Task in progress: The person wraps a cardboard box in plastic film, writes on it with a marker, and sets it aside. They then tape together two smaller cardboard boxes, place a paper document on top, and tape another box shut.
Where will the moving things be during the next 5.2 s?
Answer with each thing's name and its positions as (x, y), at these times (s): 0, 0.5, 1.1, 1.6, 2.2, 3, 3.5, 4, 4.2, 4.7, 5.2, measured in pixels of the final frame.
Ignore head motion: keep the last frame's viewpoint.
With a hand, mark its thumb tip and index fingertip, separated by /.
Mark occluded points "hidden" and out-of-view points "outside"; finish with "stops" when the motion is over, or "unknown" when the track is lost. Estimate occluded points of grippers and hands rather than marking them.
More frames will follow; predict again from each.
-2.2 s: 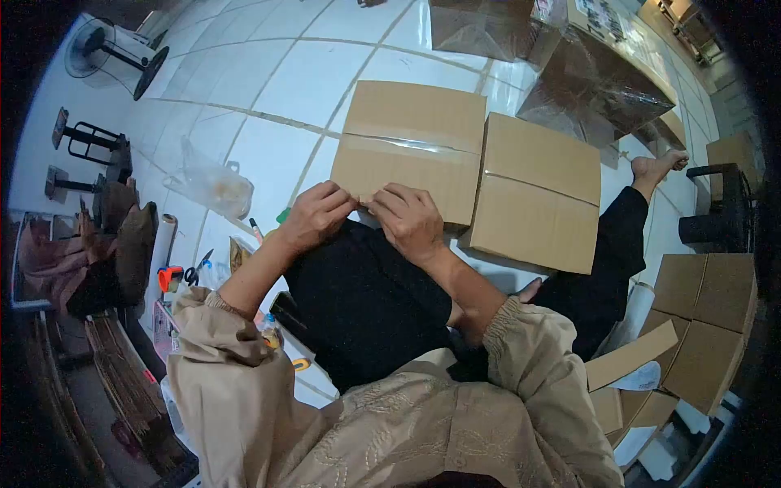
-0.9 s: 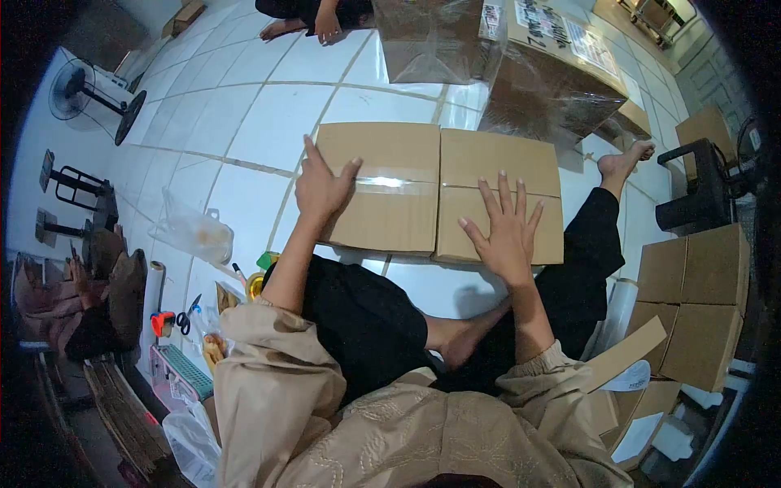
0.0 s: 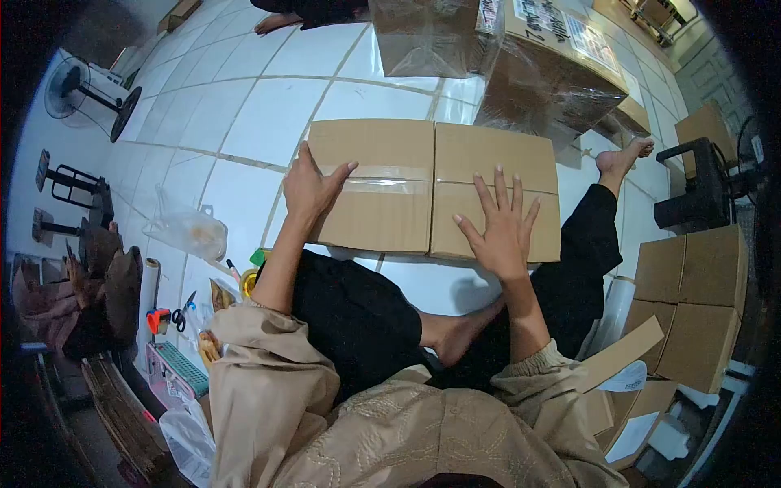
green and yellow tape dispenser: (254, 272) (254, 272) (258, 267) (274, 297) (353, 332) (396, 182) (456, 169) (356, 165) (240, 182) (280, 192) (281, 185)
left hand: (352, 166)/(303, 145) (372, 197)/(336, 168) (261, 279)/(259, 273) (250, 301)/(246, 307) (336, 337)/(304, 327) (400, 176)/(346, 174) (469, 156)/(419, 156) (353, 155)/(320, 151) (242, 177)/(223, 175) (295, 185)/(271, 178) (282, 174)/(265, 171)
right hand: (459, 218)/(481, 176) (457, 219)/(473, 178) (401, 266)/(402, 225) (380, 291)/(370, 255) (418, 302)/(407, 287) (593, 188)/(590, 187) (530, 209)/(531, 204) (532, 184)/(540, 159) (526, 186)/(538, 157) (368, 227)/(366, 180) (355, 228)/(354, 181)

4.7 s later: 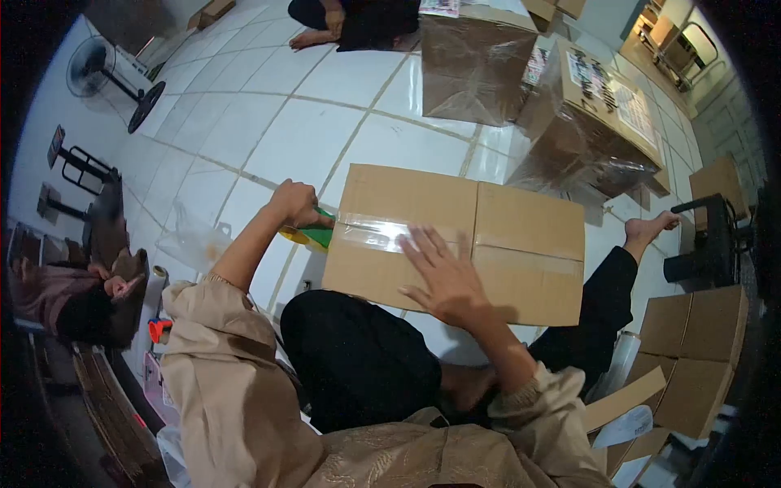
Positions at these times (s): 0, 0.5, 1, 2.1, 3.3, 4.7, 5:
green and yellow tape dispenser: (311, 229) (311, 221) (425, 293) (414, 172) (306, 209) (476, 320) (478, 304)
left hand: (329, 226)/(302, 213) (314, 210)/(296, 204) (419, 301)/(367, 285) (420, 166)/(381, 163) (309, 220)/(282, 224) (480, 326)/(435, 302) (484, 301)/(438, 290)
right hand: (410, 286)/(412, 239) (396, 286)/(400, 238) (472, 275)/(454, 254) (579, 230)/(588, 214) (516, 266)/(522, 242) (606, 292)/(604, 288) (572, 289)/(570, 290)

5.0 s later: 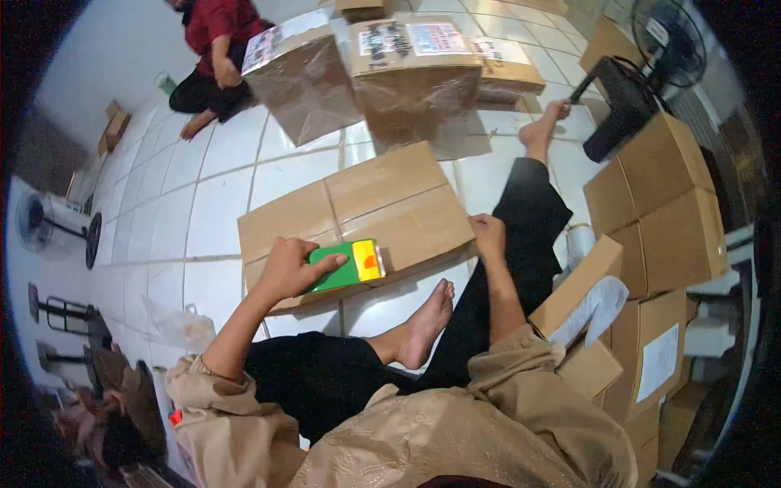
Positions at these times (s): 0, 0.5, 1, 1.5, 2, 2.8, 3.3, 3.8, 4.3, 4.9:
small cardboard box with taped seam: (290, 238) (290, 238) (290, 238) (290, 238) (279, 230) (260, 211) (260, 211) (260, 211) (260, 211) (256, 199)
small cardboard box: (398, 210) (398, 210) (398, 210) (398, 210) (377, 215) (336, 231) (336, 231) (336, 231) (336, 231) (341, 221)
green and yellow tape dispenser: (345, 265) (299, 278) (239, 310) (229, 287) (206, 236) (272, 303) (262, 312) (238, 304) (273, 302) (284, 278)
left hand: (342, 259)/(312, 269) (294, 280)/(268, 280) (242, 308)/(223, 311) (232, 287)/(218, 294) (227, 244)/(205, 248) (268, 314)/(255, 322) (257, 330)/(241, 339) (231, 311)/(226, 331) (269, 299)/(271, 312) (274, 275)/(282, 289)
right hand: (469, 216)/(472, 219) (417, 232)/(423, 195) (364, 279)/(348, 237) (345, 281)/(325, 250) (422, 227)/(450, 202) (295, 264)/(281, 267) (310, 222)/(312, 228) (334, 133)/(336, 140) (345, 197)/(349, 196) (285, 232)/(269, 213)

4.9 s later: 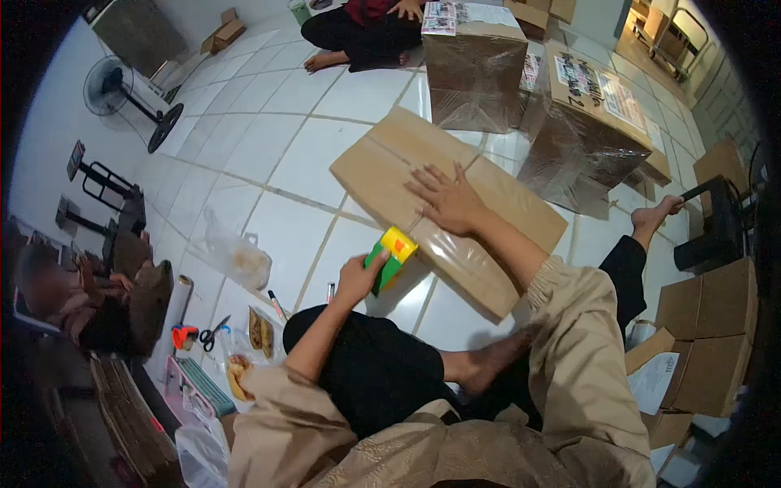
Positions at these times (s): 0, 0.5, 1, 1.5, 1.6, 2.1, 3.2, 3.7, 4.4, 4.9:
small cardboard box with taped seam: (393, 165) (406, 160) (410, 152) (410, 152) (410, 152) (404, 175) (394, 189) stops
small cardboard box: (492, 234) (507, 221) (501, 215) (501, 215) (501, 215) (506, 217) (506, 207) stops
green and yellow tape dispenser: (389, 259) (374, 285) (402, 259) (339, 232) (338, 216) (342, 243) (432, 354) (455, 355) (391, 292) (391, 278)
left hand: (385, 252)/(379, 267) (379, 269)/(358, 284) (411, 233)/(392, 236) (354, 216)/(325, 202) (351, 204)/(324, 171) (345, 233)/(342, 201) (431, 350)/(398, 344) (454, 355)/(426, 345) (393, 310)/(377, 285) (392, 299)/(377, 281)
right hand: (418, 214)/(407, 187) (409, 217)/(398, 190) (433, 241)/(407, 223) (423, 277)/(415, 252) (428, 295)/(424, 269) (538, 271)/(562, 243) (475, 343)/(462, 325) (487, 331)/(478, 327) (565, 276)/(564, 271) (555, 256)/(556, 248)

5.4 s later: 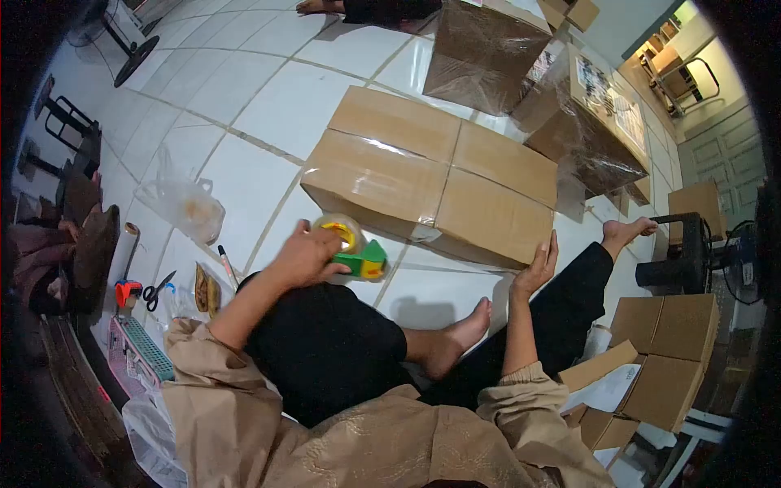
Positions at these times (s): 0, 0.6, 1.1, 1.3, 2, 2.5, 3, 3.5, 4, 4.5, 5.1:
small cardboard box with taped seam: (383, 159) (383, 159) (383, 159) (345, 137) (336, 217) (344, 209) (344, 209) (346, 210) (343, 212) (288, 156) (321, 127)
small cardboard box: (498, 195) (498, 195) (498, 195) (473, 178) (473, 213) (472, 148) (472, 148) (485, 174) (498, 215) (408, 183) (455, 171)
green and yellow tape dispenser: (353, 250) (253, 164) (264, 142) (264, 140) (263, 175) (350, 130) (359, 128) (438, 137) (471, 155) (424, 121) (478, 188)
left hand: (337, 266)/(329, 245) (250, 182)/(242, 170) (260, 162)/(259, 149) (260, 161)/(260, 150) (252, 173)/(252, 172) (335, 131)/(338, 124) (335, 136)/(338, 132) (322, 132)/(312, 139) (319, 137)/(301, 135) (306, 93)/(290, 77) (456, 173)/(443, 135)
right hand: (545, 244)/(553, 232) (516, 231)/(530, 213) (394, 119)/(413, 87) (384, 116)/(406, 87) (351, 184)/(375, 142) (375, 148)/(388, 124) (366, 135)/(361, 117) (455, 140)/(447, 133) (490, 166)/(484, 149) (443, 134)/(446, 119) (496, 199)/(495, 190)

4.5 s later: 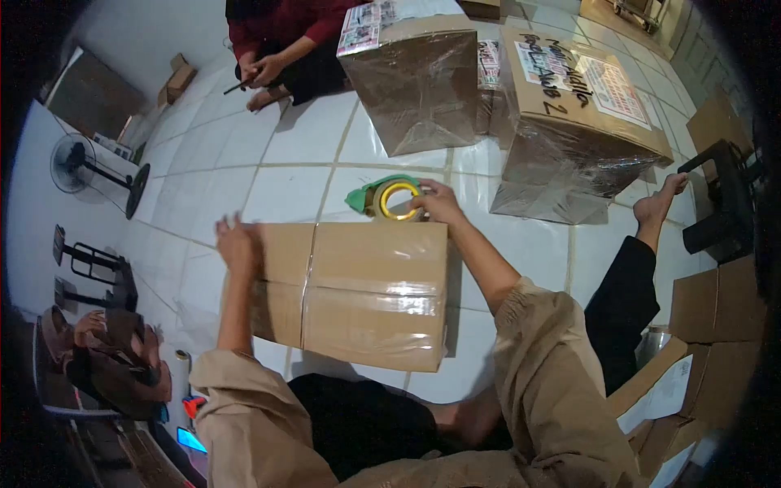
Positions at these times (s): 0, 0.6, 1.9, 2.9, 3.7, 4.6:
small cardboard box with taped seam: (275, 285) (267, 282) (254, 317) (254, 317) (254, 317) (276, 287)
small cardboard box: (376, 294) (383, 308) (344, 337) (344, 337) (344, 337) (335, 278)
green and yellow tape dispenser: (388, 199) (475, 243) (476, 337) (335, 386) (236, 354) (246, 355)
left hand: (263, 222)/(245, 212) (426, 262)/(399, 222) (491, 361)/(503, 349) (338, 407)/(320, 399) (240, 365)/(230, 364) (253, 367)/(239, 364)
right hand: (412, 206)/(412, 184) (497, 249)/(495, 236) (373, 394)/(355, 353) unknown

